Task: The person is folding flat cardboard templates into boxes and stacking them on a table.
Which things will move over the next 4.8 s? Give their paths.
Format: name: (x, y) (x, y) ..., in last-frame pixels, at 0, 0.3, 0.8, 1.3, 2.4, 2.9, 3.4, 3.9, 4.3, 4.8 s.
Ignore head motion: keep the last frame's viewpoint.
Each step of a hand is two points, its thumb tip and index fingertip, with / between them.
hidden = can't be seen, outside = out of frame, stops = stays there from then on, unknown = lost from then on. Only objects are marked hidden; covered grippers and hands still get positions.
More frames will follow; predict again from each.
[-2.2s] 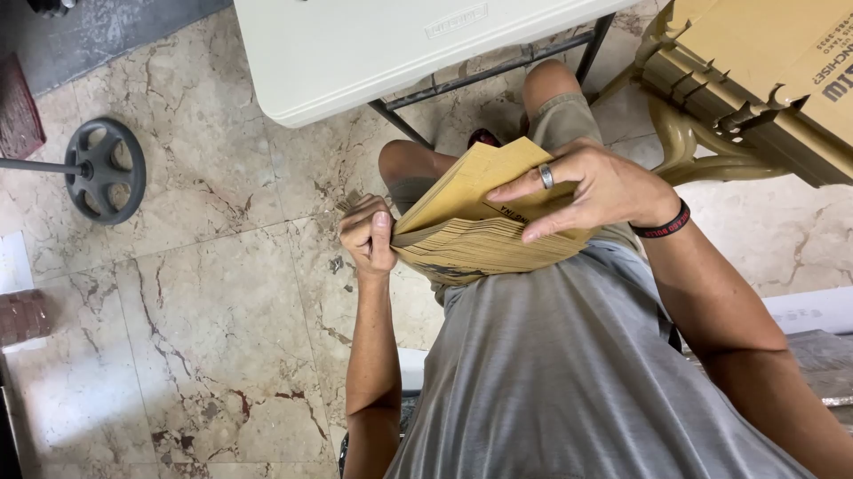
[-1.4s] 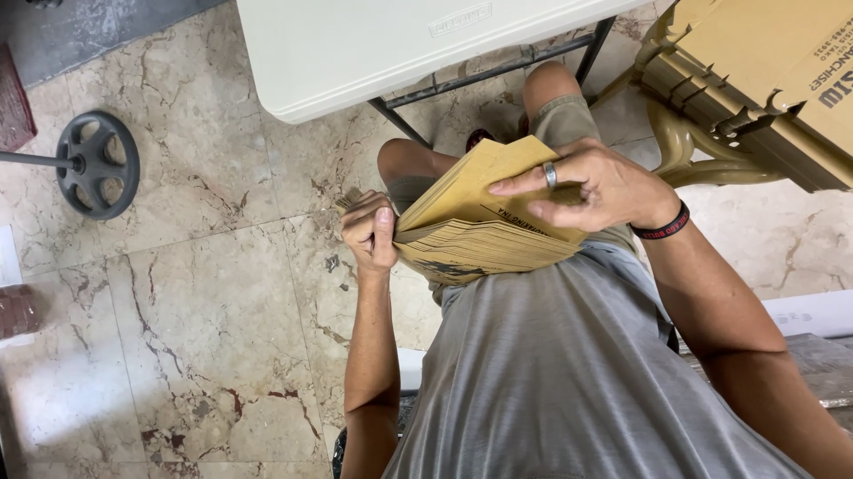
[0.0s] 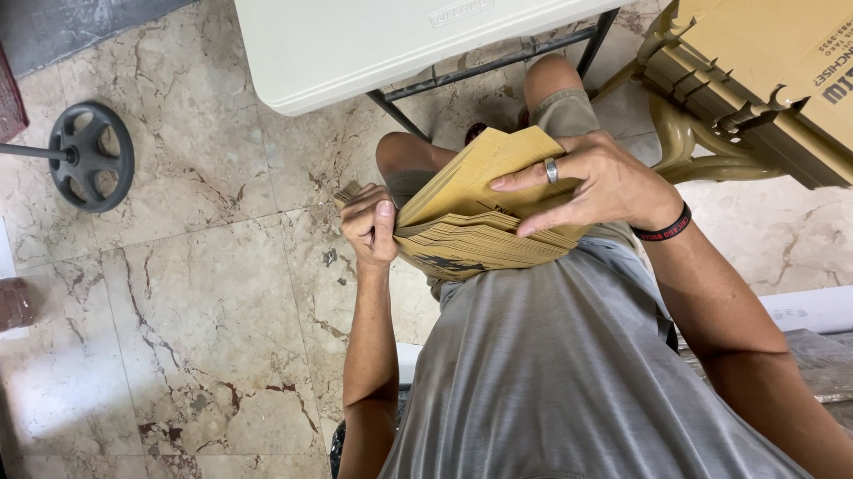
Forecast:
bundle of flat printed cardboard box templates: (482, 213) (484, 213) (473, 210) (474, 209) (469, 206) (470, 206) (462, 210) (461, 210) stops
right hand: (517, 231)/(490, 190) (514, 238)/(489, 190) (513, 221)/(485, 184) (506, 223)/(485, 180) (496, 231)/(473, 192) (494, 221)/(474, 191) (496, 217)/(463, 196) (487, 237)/(464, 193) (482, 200)/(466, 187) (479, 245)/(454, 202)

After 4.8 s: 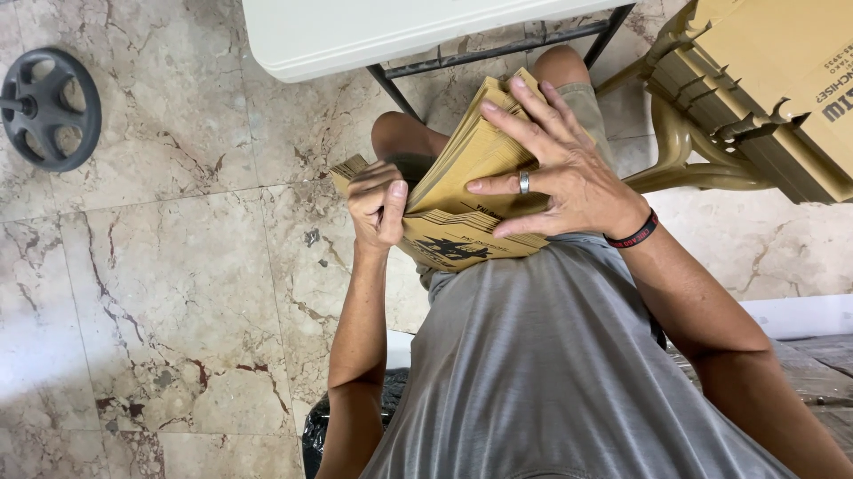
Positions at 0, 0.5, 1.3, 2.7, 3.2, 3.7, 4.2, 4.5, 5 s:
bundle of flat printed cardboard box templates: (464, 194) (464, 191) (491, 166) (500, 174) (480, 202) (488, 185) (484, 192) (498, 191) (499, 181)
single flat printed cardboard box template: (786, 61) (786, 61) (786, 61) outside (561, 128) (495, 177) (483, 189) (502, 186) (502, 178)
left hand: (403, 181)/(396, 211) (401, 180)/(394, 211) (428, 104)/(409, 154) (555, 78)/(545, 91) (506, 2)/outside (282, 178)/(266, 155) (334, 202)/(300, 167) (409, 179)/(378, 141) (430, 158)/(389, 152)
right hand: (486, 233)/(466, 186) (488, 217)/(467, 185) (519, 155)/(513, 116) outside/(834, 55) (532, 209)/(535, 198) (496, 229)/(505, 228) (469, 261)/(487, 250) (472, 255)/(484, 233) (603, 123)/(643, 124)

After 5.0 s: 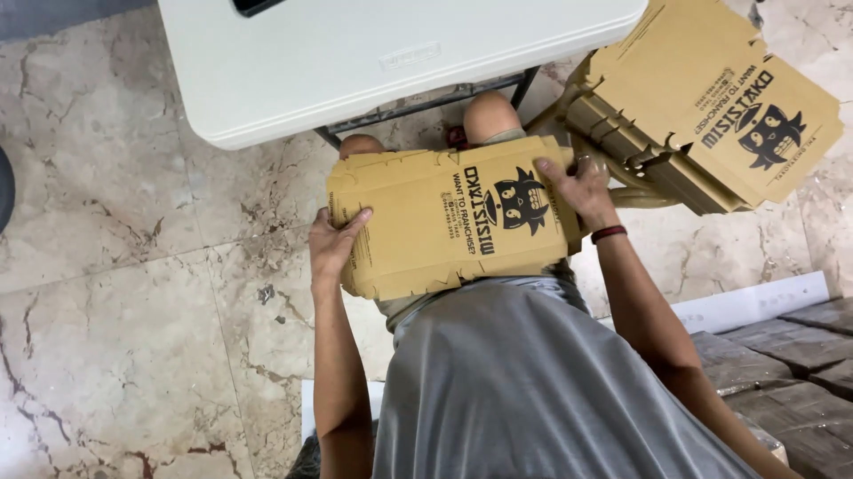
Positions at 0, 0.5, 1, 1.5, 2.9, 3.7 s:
bundle of flat printed cardboard box templates: (450, 220) (468, 207) (504, 189) outside outside outside
single flat printed cardboard box template: (453, 217) (474, 207) (510, 193) outside outside outside
left hand: (383, 205)/(343, 202) (377, 213)/(354, 195) (381, 238)/(370, 213) outside outside outside
right hand: (535, 160)/(568, 157) (536, 179)/(549, 148) (625, 175)/(639, 133) outside outside outside

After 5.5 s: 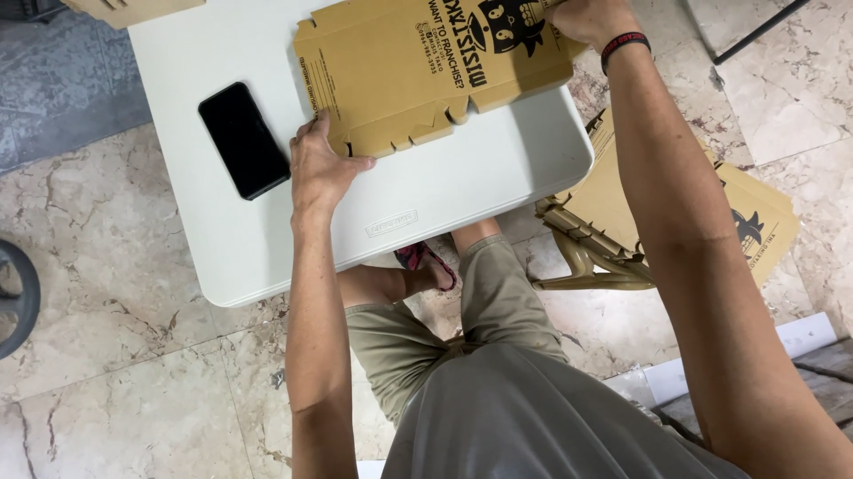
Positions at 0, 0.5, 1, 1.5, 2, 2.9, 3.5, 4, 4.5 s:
second bundle of flat printed cardboard box templates: (680, 206) (680, 206) (680, 206) (673, 205) (677, 204) (690, 202) (787, 270) (653, 311) (462, 326)
left hand: (369, 163)/(321, 110) (369, 166)/(326, 119) (368, 167)/(322, 109) (593, 221)/(569, 182) (588, 208)/(558, 171) (583, 210)/(552, 177) (561, 254)/(542, 215) (372, 246)/(396, 249) (374, 364)/(366, 340)

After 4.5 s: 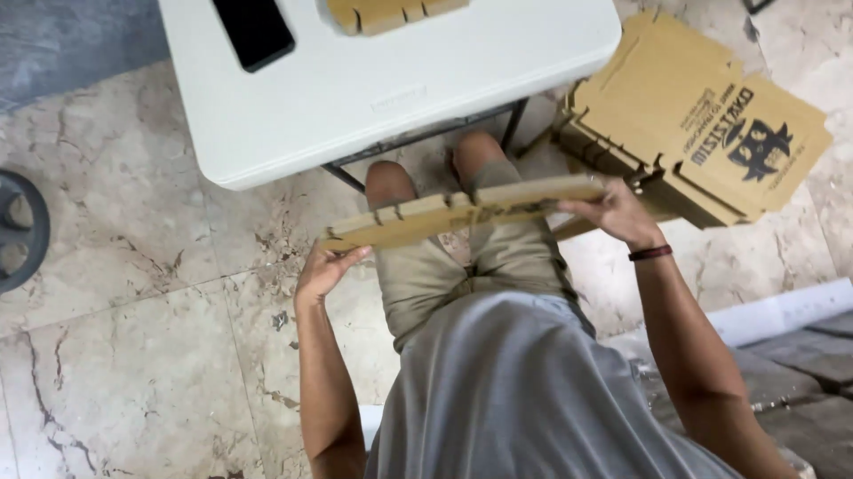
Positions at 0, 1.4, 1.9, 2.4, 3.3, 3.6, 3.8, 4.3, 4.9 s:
second bundle of flat printed cardboard box templates: (464, 213) (425, 250) (426, 256) (426, 265) (421, 273) (417, 279) (418, 282) (425, 299) (432, 291)
left hand: (371, 256)/(364, 235) (341, 269)/(323, 254) (347, 275)/(358, 258) (352, 270)/(348, 262) (364, 215)/(380, 251) (372, 208)/(378, 232) (358, 222)/(367, 263) (329, 260)/(352, 290) (335, 263)/(354, 293)
right hand: (560, 213)/(555, 193) (499, 192)/(500, 151) (460, 198)/(477, 184) (426, 208)/(435, 182) (390, 270)/(412, 234) (381, 255)/(411, 232) (378, 269)/(417, 247) (488, 295)/(475, 286) (479, 273)/(482, 274)

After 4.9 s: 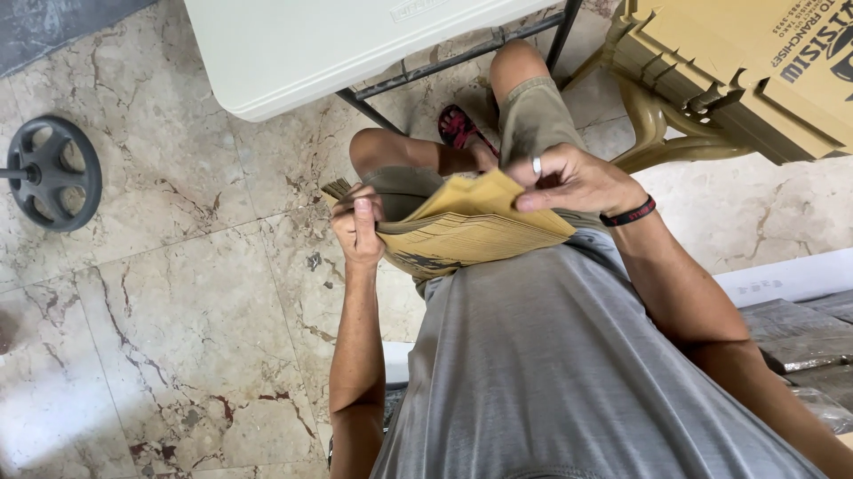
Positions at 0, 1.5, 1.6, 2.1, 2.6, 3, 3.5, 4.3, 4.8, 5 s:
right hand: (511, 211)/(515, 212) (510, 231)/(486, 195) (506, 226)/(485, 194) (507, 197)/(482, 150) (499, 225)/(482, 195) (503, 214)/(487, 190) (496, 206)/(471, 187) (493, 216)/(476, 183) (493, 228)/(472, 190) (485, 225)/(470, 191)

